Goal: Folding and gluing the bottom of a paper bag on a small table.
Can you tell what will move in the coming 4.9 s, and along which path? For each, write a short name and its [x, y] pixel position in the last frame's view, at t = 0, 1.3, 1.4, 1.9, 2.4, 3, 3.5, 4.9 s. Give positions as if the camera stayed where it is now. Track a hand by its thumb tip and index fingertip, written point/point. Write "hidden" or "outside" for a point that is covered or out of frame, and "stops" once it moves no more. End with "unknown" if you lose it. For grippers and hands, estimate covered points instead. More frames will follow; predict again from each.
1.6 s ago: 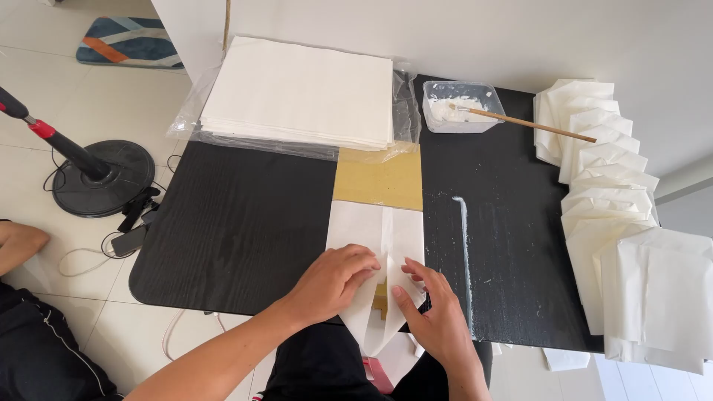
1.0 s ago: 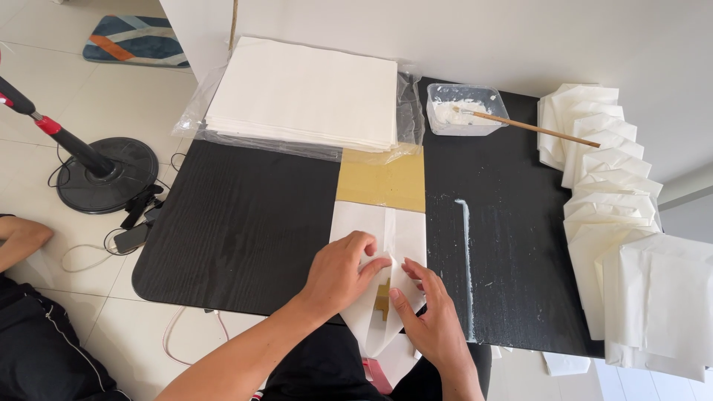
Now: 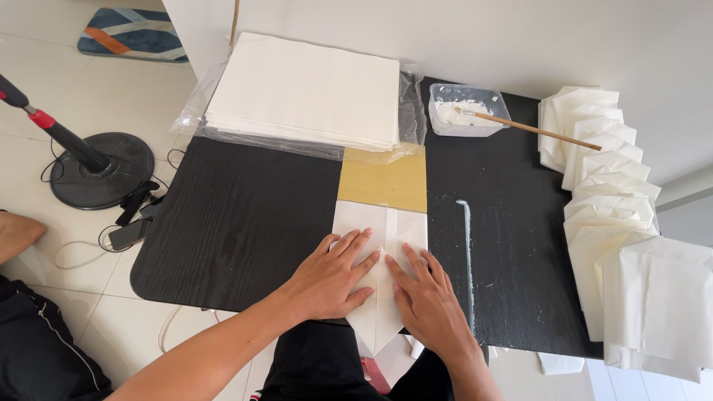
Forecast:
white paper bag: [380, 271] [380, 265] [379, 260] [380, 262] [380, 262] [382, 258] stops
left hand: [373, 290]/[378, 252] [369, 290]/[379, 242] [369, 285]/[380, 237] [365, 307]/[369, 269] [360, 333]/[372, 290] [371, 305]/[361, 306] [373, 284]/[366, 265] [375, 284]/[374, 267]
right hand: [399, 287]/[386, 260] [392, 278]/[384, 240] [393, 274]/[384, 234] [394, 315]/[399, 279] [389, 334]/[390, 297] [393, 308]/[390, 300] [387, 288]/[401, 271] [390, 291]/[386, 279]

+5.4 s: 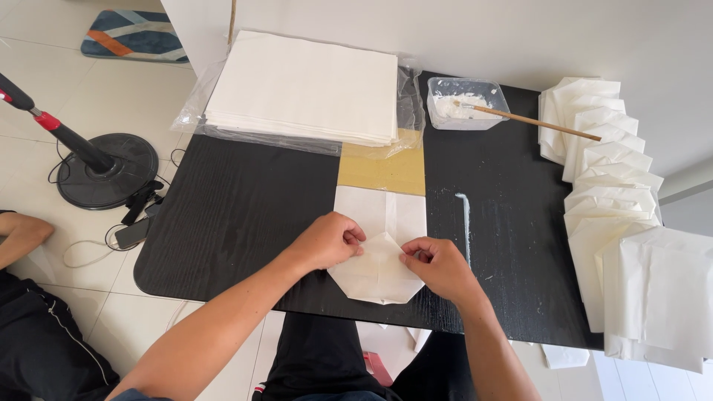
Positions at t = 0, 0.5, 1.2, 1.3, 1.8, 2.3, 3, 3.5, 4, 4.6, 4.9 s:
wooden glue brush: [527, 120] [527, 120] [527, 120] [527, 120] [527, 120] [527, 120] [527, 120] [527, 120] [527, 120] [541, 92] [522, 90]
left hand: [359, 254]/[362, 242] [356, 253]/[362, 255] [355, 288]/[377, 272] [353, 293]/[376, 274] [377, 279]/[370, 273] [379, 265]/[380, 233] [368, 268]/[371, 234] [371, 245]/[363, 240] [372, 246]/[362, 240] [376, 243]/[365, 242] [375, 245]/[370, 244]
right hand: [405, 264]/[401, 256] [411, 262]/[398, 258] [410, 279]/[383, 275] [415, 282]/[383, 274] [391, 281]/[390, 262] [387, 263]/[395, 258] [404, 264]/[408, 241] [465, 221]/[463, 214] [529, 120]/[532, 140] [554, 83]/[546, 88] [533, 83]/[525, 87]

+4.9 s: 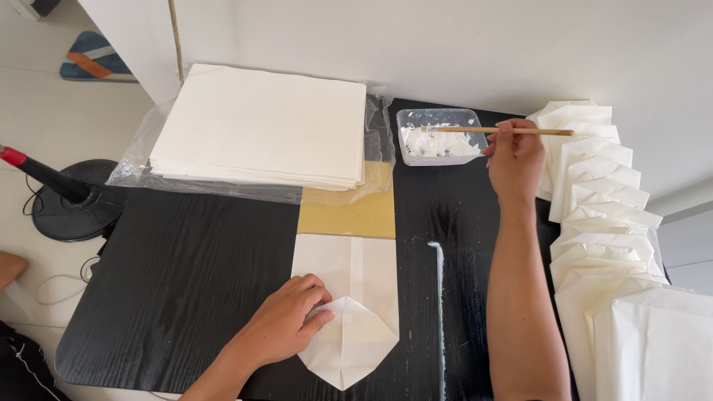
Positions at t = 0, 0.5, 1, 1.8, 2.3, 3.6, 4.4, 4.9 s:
wooden glue brush: [497, 130] [502, 132] [525, 135] [408, 211] [385, 214] [386, 215] [396, 219] [413, 219]
left hand: [331, 315]/[328, 310] [331, 308]/[321, 309] [328, 310]/[323, 305] [328, 300]/[321, 302] stops
right hand: [507, 125]/[499, 129] [515, 125]/[507, 131] [570, 115]/[545, 132] [377, 241]/[389, 235] [354, 250]/[365, 235] [351, 254]/[361, 249] [364, 256]/[369, 260] [378, 261]/[393, 254]

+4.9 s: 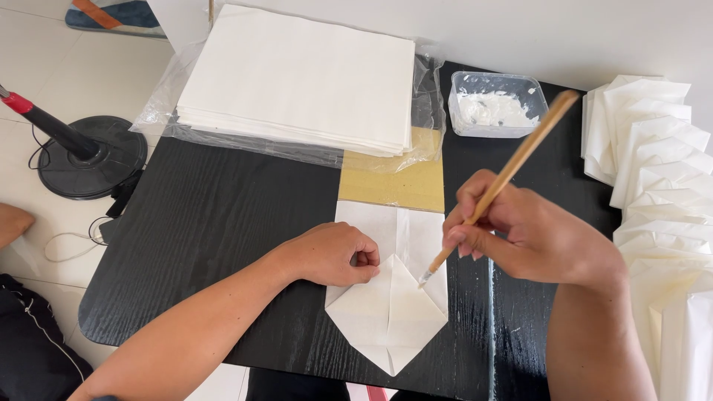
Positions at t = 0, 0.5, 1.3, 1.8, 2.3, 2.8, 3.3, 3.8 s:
wooden glue brush: [496, 188] [468, 191] [476, 188] [475, 195] [514, 174] [467, 191] [459, 199] [459, 200]
right hand: [456, 233]/[474, 226] [433, 230]/[428, 239] [440, 227]/[424, 230] [442, 233]/[451, 239] [461, 207]/[477, 212] [434, 228]/[434, 235] [428, 240]/[431, 241] [427, 240]/[428, 244]

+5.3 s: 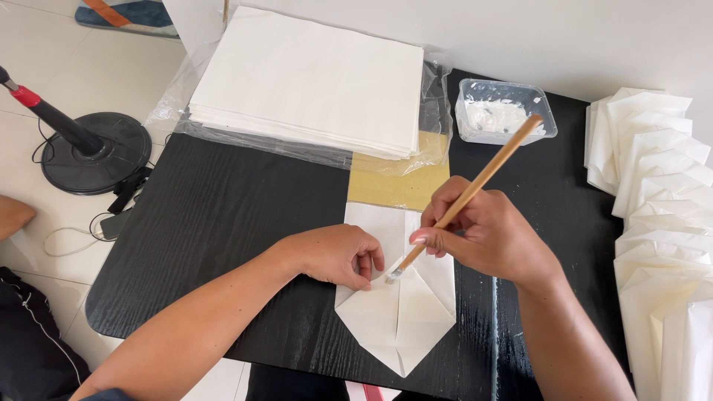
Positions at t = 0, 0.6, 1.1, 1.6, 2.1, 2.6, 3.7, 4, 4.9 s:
wooden glue brush: [462, 199] [466, 196] [475, 197] [476, 206] [481, 193] [456, 208] [531, 176] [453, 206] [527, 173]
left hand: [368, 290]/[378, 275] [365, 292]/[372, 263] [358, 292]/[374, 261] [357, 295]/[373, 261] stops
right hand: [415, 240]/[441, 226] [417, 233]/[445, 219] [425, 233]/[442, 220] [420, 245]/[439, 230] [432, 226]/[453, 214] [409, 244]/[430, 230] [466, 204]/[493, 200] [414, 239]/[430, 229] [472, 200]/[492, 193]

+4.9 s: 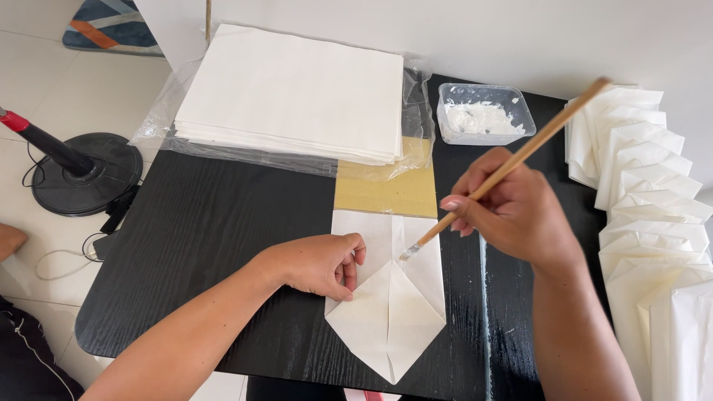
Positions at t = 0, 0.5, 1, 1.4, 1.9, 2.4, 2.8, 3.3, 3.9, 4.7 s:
wooden glue brush: [501, 172] [461, 189] [476, 197] [472, 196] [449, 218] [496, 217] [477, 217] [448, 235] [471, 230] [438, 242]
left hand: [345, 300]/[357, 268] [345, 300]/[357, 269] [347, 300]/[356, 270] [347, 298]/[362, 285] [345, 297]/[357, 291] [345, 298]/[356, 291] [345, 298]/[362, 290] [346, 297]/[358, 293] [347, 297]/[357, 292] [345, 301]/[351, 269]
right hand: [451, 201]/[470, 193] [423, 218]/[440, 208] [436, 237]/[449, 238] [418, 228]/[447, 215] [410, 256]/[428, 255] [436, 266]/[462, 253] [409, 251]/[433, 236] [399, 269]/[420, 253] [405, 264]/[432, 246] [386, 275]/[402, 261]

